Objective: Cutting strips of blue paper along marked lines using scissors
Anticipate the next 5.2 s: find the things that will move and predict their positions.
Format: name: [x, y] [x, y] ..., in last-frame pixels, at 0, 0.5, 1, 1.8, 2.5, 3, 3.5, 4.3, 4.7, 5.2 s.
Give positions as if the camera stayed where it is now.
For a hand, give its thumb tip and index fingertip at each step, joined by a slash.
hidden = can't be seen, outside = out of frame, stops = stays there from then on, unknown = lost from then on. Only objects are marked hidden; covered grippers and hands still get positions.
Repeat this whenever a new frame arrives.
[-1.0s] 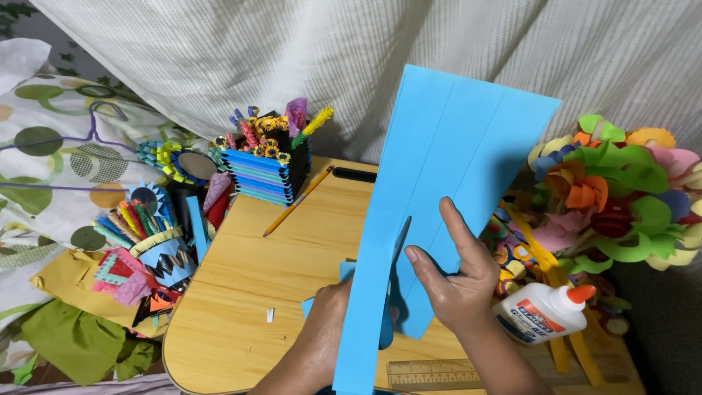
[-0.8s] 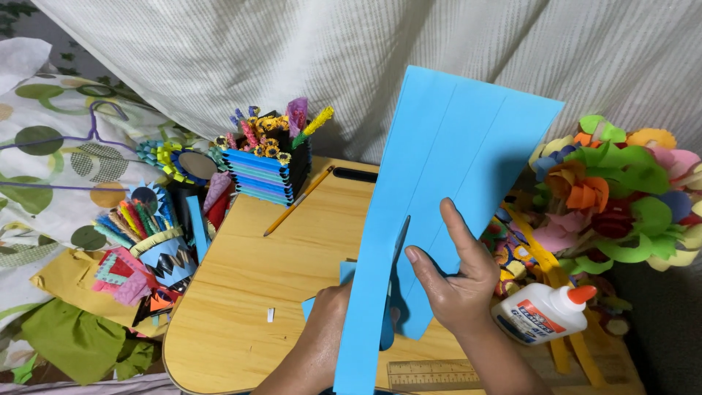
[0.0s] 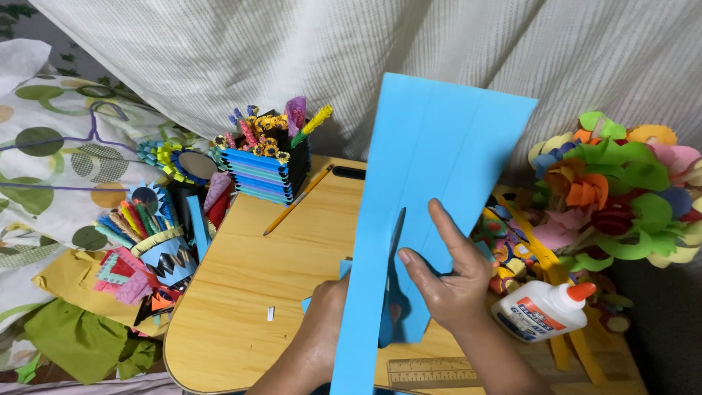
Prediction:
blue paper sheet with pencil lines: [417, 208] [412, 211] [410, 213] [402, 218] [395, 222] [394, 223] [394, 222] [392, 226] stops
blue-handled scissors: [389, 272] [388, 267] [388, 262] [384, 254] [383, 240] [382, 238] [382, 231] [379, 219] [379, 212] [378, 200]
left hand: [389, 313]/[376, 305] [386, 311]/[377, 307] [391, 302]/[379, 304] [388, 291]/[370, 300] [383, 274]/[370, 282] [377, 275]/[360, 286] [378, 270]/[361, 283] [382, 260]/[358, 277] [381, 255]/[362, 265] [379, 245]/[361, 254]
right hand: [404, 252]/[437, 207] [402, 255]/[432, 208] [400, 255]/[428, 208] [394, 259]/[420, 210] [392, 258]/[410, 212] [390, 258]/[409, 210] [390, 259]/[409, 210] [385, 258]/[402, 209] stops

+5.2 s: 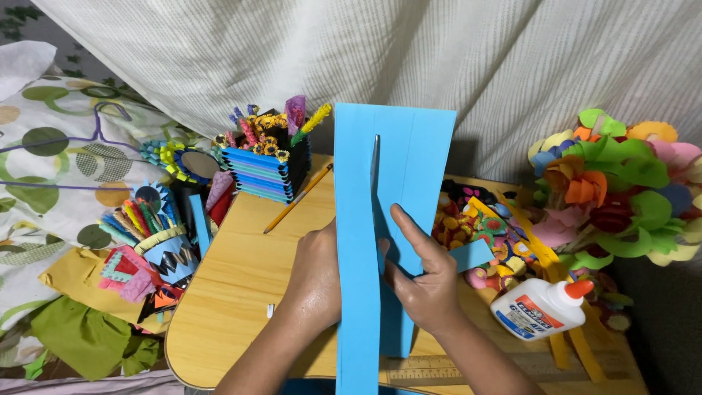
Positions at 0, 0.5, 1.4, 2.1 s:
blue-handled scissors: [375, 199] [377, 194] [378, 176] [370, 171]
left hand: [376, 244]/[358, 253] [378, 241]/[362, 250] [378, 219]/[369, 227] [375, 211]/[359, 223]

